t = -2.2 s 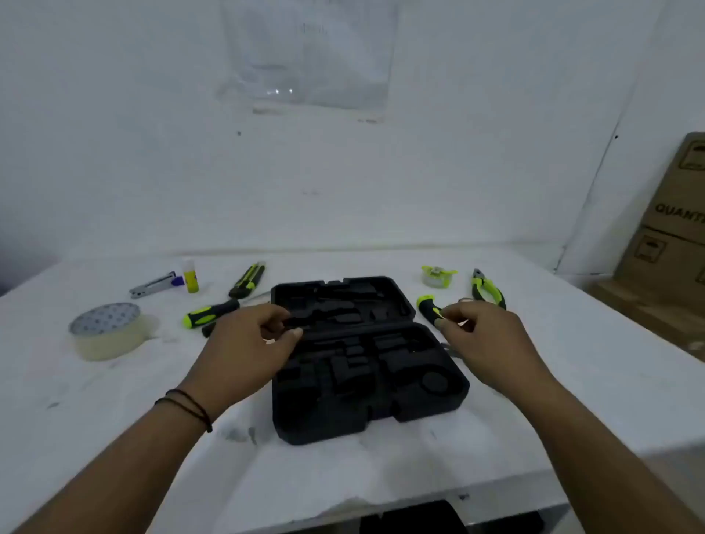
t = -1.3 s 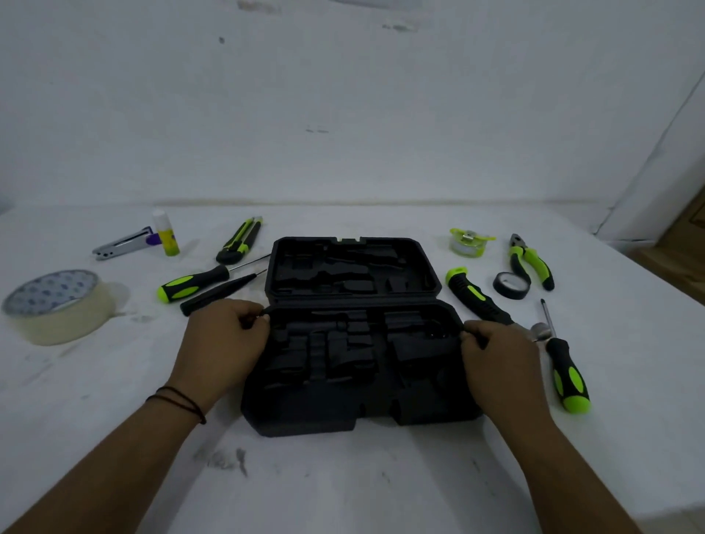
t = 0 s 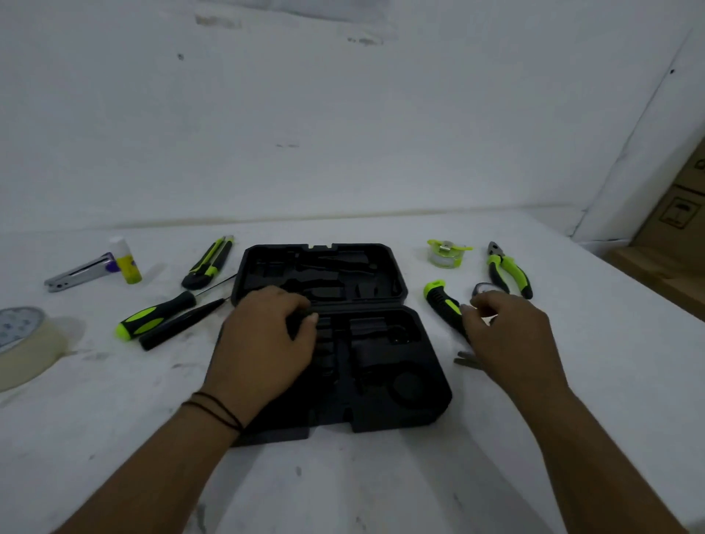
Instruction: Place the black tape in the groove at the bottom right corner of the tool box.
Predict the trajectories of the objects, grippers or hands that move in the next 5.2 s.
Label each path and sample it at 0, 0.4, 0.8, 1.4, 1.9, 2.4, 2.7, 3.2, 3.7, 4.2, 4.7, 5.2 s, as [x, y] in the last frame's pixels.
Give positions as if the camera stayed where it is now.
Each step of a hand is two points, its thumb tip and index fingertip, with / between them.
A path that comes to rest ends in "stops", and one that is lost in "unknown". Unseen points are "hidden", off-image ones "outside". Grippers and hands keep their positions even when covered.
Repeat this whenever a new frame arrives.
roll of black tape: [487, 291] [487, 291] [486, 292] [457, 289] [411, 355] [418, 371] [415, 377] stops
left hand: [314, 313]/[309, 308] [405, 306]/[393, 298] [402, 319]/[391, 291] [381, 300]/[380, 288] [402, 340]/[404, 342] [407, 370]/[412, 346] [414, 395]/[422, 358] [412, 394]/[415, 361] [409, 392]/[415, 366] [413, 388]/[418, 373] [413, 386]/[416, 365] [392, 329]/[393, 323]
right hand: [469, 302]/[472, 312] [513, 292]/[509, 288] [496, 302]/[495, 298] [448, 300]/[457, 268] [405, 383]/[418, 308] [419, 395]/[424, 354] [419, 399]/[419, 357] [420, 402]/[420, 357] [424, 400]/[419, 364] [426, 390]/[420, 374] [425, 392]/[420, 374] [442, 332]/[443, 316]

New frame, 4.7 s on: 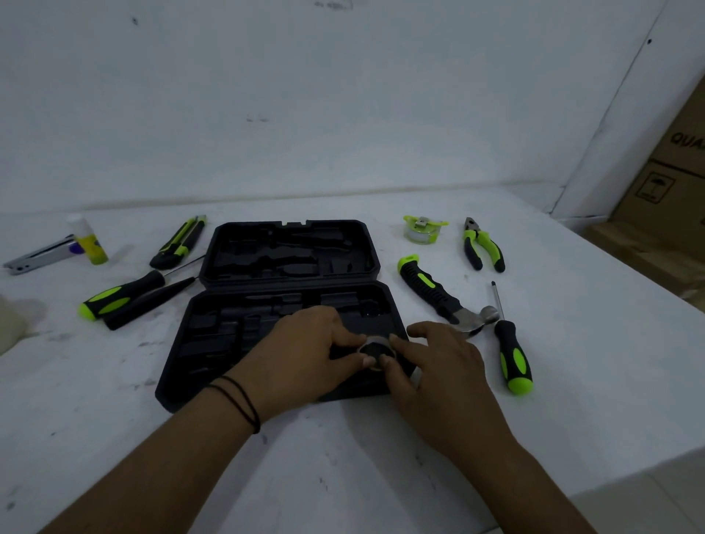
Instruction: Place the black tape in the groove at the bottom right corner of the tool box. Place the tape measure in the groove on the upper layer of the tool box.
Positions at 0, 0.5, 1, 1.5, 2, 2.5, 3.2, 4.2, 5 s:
green tape measure: [423, 229] [423, 229] [423, 229] [425, 226] [428, 215] [382, 207] [298, 215] [275, 239] [270, 240]
left hand: [377, 355]/[382, 335] [357, 300]/[359, 294] [403, 243]/[399, 241] [429, 238]/[414, 226] [436, 230]/[415, 223] [392, 216]/[381, 201] [221, 241]/[214, 217] [202, 267]/[200, 270] [184, 256]/[199, 242]
right hand: [388, 359]/[387, 344] [406, 301]/[409, 286] [456, 241]/[455, 253] [456, 232]/[451, 227] [450, 230]/[452, 234] [389, 194]/[382, 211] [303, 205]/[304, 207] [279, 229]/[287, 225] [277, 229]/[278, 231]

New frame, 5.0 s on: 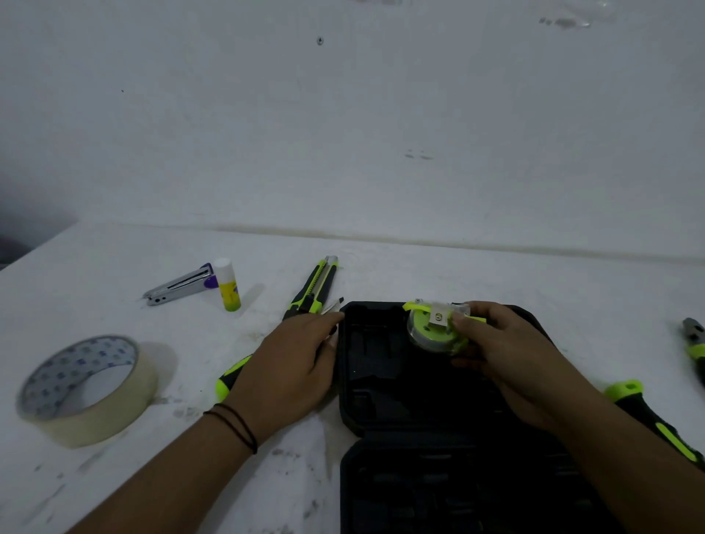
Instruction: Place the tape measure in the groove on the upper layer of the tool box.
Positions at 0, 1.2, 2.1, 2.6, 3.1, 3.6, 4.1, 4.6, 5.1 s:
green tape measure: [437, 327] [376, 323] [379, 330] stops
left hand: [337, 337]/[346, 310] [357, 315]/[355, 301] [357, 297]/[357, 307] [362, 302]/[352, 304] [365, 302]/[352, 303] [369, 327]/[366, 304] [372, 311]/[364, 293] [373, 338]/[367, 301] [283, 319]/[303, 307]
right hand: [450, 315]/[445, 314] [386, 308]/[395, 291] [388, 304]/[404, 331] [386, 300]/[422, 341] [386, 308]/[427, 338] [391, 351]/[390, 310] [400, 348]/[402, 299] [391, 358]/[390, 339] [423, 381]/[417, 364]

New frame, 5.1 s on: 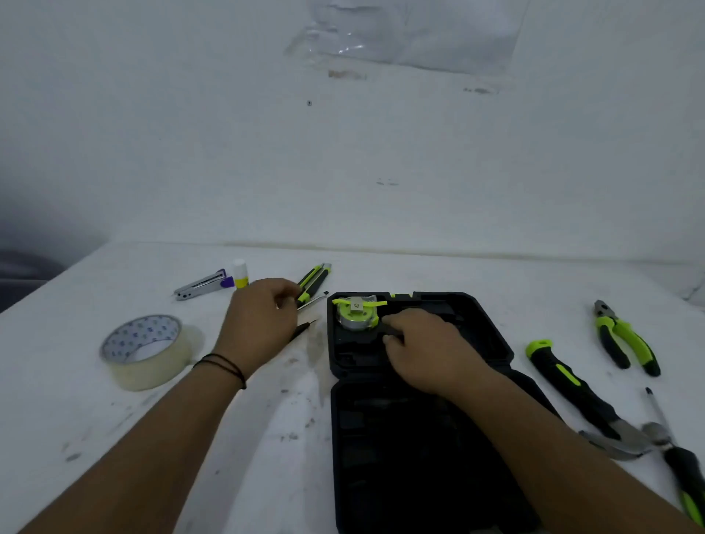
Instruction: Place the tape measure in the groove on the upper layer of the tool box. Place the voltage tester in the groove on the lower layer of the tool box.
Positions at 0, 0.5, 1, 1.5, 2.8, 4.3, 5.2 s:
black voltage tester pen: [300, 329] [300, 329] [284, 329] [322, 329] [426, 426] [403, 451] [400, 456]
left hand: [287, 295]/[301, 288] [285, 336]/[281, 329] [282, 335]/[270, 340] [320, 318]/[318, 310] [373, 401]/[378, 389] [346, 411]/[355, 397] [361, 438]/[365, 422]
right hand: [385, 332]/[383, 326] [351, 331]/[354, 348] [361, 329]/[363, 344] [443, 338]/[431, 344] [446, 403]/[432, 371] [405, 428]/[389, 403] [406, 443]/[395, 431]

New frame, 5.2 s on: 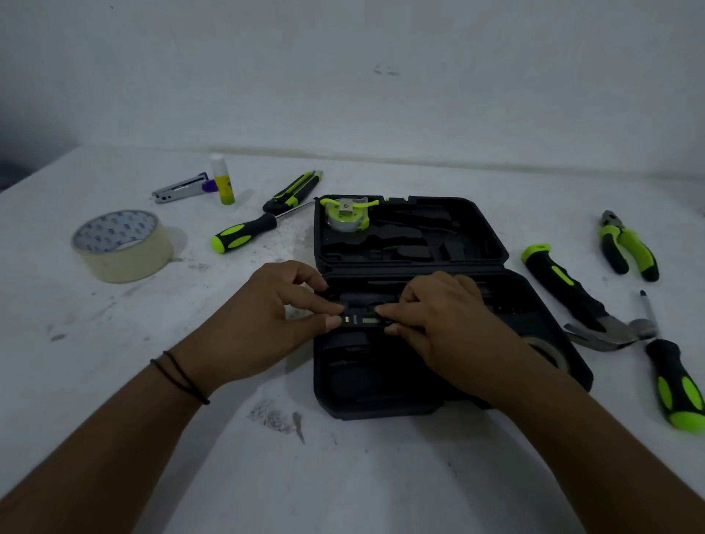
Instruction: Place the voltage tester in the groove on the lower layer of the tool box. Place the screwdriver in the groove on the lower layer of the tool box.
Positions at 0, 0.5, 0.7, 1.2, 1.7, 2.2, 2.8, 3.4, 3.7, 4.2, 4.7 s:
black voltage tester pen: [374, 318] [374, 322] [378, 322] [397, 322] [401, 323] [394, 316] [391, 310] stops
green and black screwdriver: [670, 369] [670, 369] [670, 369] [670, 369] [670, 369] [670, 369] [670, 369] [670, 369] [675, 362] outside [549, 279]
left hand: [343, 320]/[348, 308] [346, 322]/[340, 278] [335, 317]/[342, 275] [395, 328]/[388, 318] [403, 318]/[399, 302] [393, 306]/[394, 293] [419, 288]/[410, 295] [575, 315]/[570, 301] [602, 343]/[594, 326] [597, 339]/[587, 338] [422, 225]/[429, 213]
right hand: [389, 325]/[379, 320] [395, 338]/[386, 328] [388, 325]/[379, 303] [455, 338]/[435, 324] [447, 340]/[447, 345] [420, 333]/[430, 347] [441, 298]/[438, 289] [647, 325]/[644, 327] [652, 351]/[684, 371] [700, 325]/[704, 352] [544, 280]/[542, 291]

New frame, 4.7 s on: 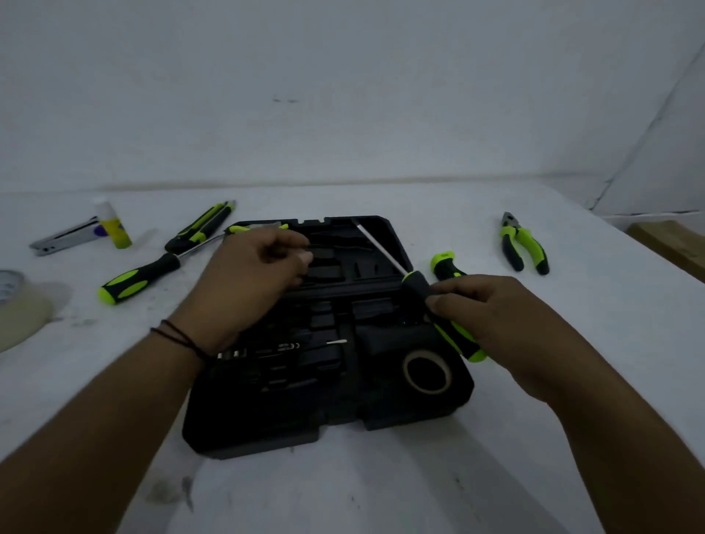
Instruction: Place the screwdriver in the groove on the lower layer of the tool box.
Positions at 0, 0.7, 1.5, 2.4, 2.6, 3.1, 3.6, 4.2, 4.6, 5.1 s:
green and black screwdriver: [424, 295] [344, 269] [346, 294] [356, 325] [353, 325] stops
left hand: [310, 254]/[316, 241] [255, 261]/[263, 264] [255, 301]/[261, 302] [271, 326]/[271, 330] [272, 324]/[263, 333] [268, 333]/[221, 287] [273, 330]/[231, 295] [279, 323]/[231, 291] [271, 310]/[234, 295] [255, 323]/[231, 308]
right hand: [423, 295]/[418, 307] [364, 268]/[356, 256] [368, 291]/[356, 278] [385, 315]/[375, 309] [380, 317]/[367, 306] [378, 318]/[366, 311] [417, 325]/[387, 300] [404, 331]/[396, 317] [408, 330]/[397, 309] [372, 332]/[364, 328]

